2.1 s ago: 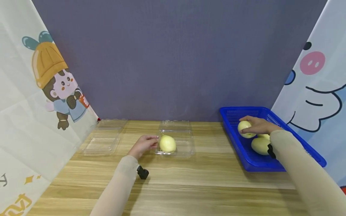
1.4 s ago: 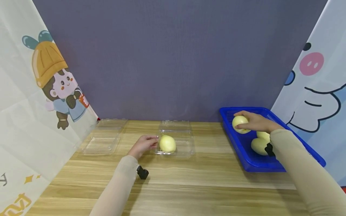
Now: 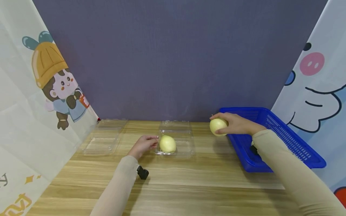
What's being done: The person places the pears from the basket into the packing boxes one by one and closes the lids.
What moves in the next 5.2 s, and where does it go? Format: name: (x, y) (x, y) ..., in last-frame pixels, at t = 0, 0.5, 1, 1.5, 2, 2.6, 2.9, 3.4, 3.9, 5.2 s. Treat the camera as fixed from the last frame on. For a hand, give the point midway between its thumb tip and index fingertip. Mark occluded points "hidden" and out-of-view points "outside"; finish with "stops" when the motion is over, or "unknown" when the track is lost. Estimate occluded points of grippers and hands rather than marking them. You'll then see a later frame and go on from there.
yellow pear: (218, 127) (211, 129) (201, 131) (192, 134) (186, 137) (183, 141) (183, 143) (182, 144) stops
right hand: (215, 126) (207, 129) (197, 131) (188, 136) (182, 138) (180, 142) (180, 143) (178, 145) (178, 146) (181, 136)

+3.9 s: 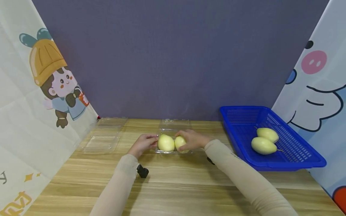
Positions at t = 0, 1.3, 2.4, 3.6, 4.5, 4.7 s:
right hand: (178, 145) (181, 134) (194, 130) stops

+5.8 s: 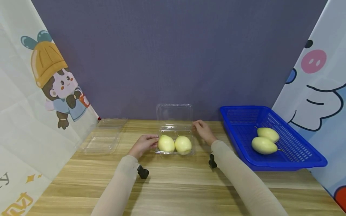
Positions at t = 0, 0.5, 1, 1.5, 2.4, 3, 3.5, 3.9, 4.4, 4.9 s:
left hand: (159, 140) (159, 140) (159, 140) (159, 140) (159, 140) (157, 139) (157, 139) (154, 140) (155, 145) (155, 147)
right hand: (195, 124) (195, 122) (195, 123) (195, 128) (194, 131) stops

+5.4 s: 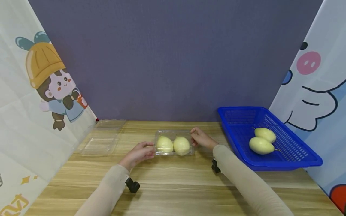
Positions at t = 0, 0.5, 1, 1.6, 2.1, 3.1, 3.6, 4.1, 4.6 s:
right hand: (192, 134) (193, 134) (194, 141) (194, 152) (192, 155) stops

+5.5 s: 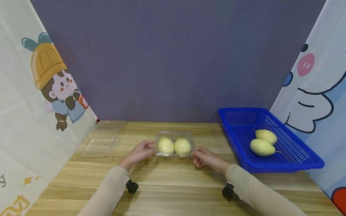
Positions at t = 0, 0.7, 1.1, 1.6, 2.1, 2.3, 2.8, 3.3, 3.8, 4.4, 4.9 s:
yellow pear: (182, 147) (182, 147) (182, 147) (182, 147) (182, 147) (182, 147) (183, 147) (186, 147) (189, 147) (193, 147) (196, 146)
clear plastic clamshell box: (175, 145) (175, 144) (175, 145) (174, 144) (175, 144) (175, 144) (175, 144) (178, 144) (182, 144) (186, 144) (188, 144)
yellow pear: (165, 146) (165, 146) (165, 146) (165, 146) (166, 146) (166, 146) (167, 145) (170, 145) (173, 145) (178, 145) (180, 145)
left hand: (156, 148) (158, 142) (162, 142) (164, 143) (164, 144) (164, 144) (165, 145) (168, 144) (172, 145) (176, 144) (178, 144)
right hand: (194, 156) (197, 145) (194, 144) (187, 147) (184, 148) (184, 149) (186, 149) (189, 148) (193, 148) (198, 148) (201, 148)

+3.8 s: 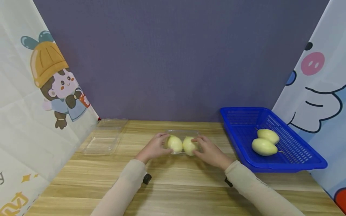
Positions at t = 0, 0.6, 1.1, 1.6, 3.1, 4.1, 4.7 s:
yellow pear: (190, 146) (195, 146) (197, 146) (200, 145) (206, 140) (207, 133) (207, 130)
clear plastic clamshell box: (183, 143) (187, 143) (190, 143) (192, 142) (199, 138) (200, 132) (201, 128)
yellow pear: (175, 144) (179, 144) (181, 144) (184, 143) (190, 138) (193, 133) (194, 130)
left hand: (173, 144) (177, 143) (180, 143) (183, 142) (189, 136) (192, 130) (193, 128)
right hand: (194, 147) (199, 147) (202, 147) (204, 146) (209, 140) (209, 133) (209, 130)

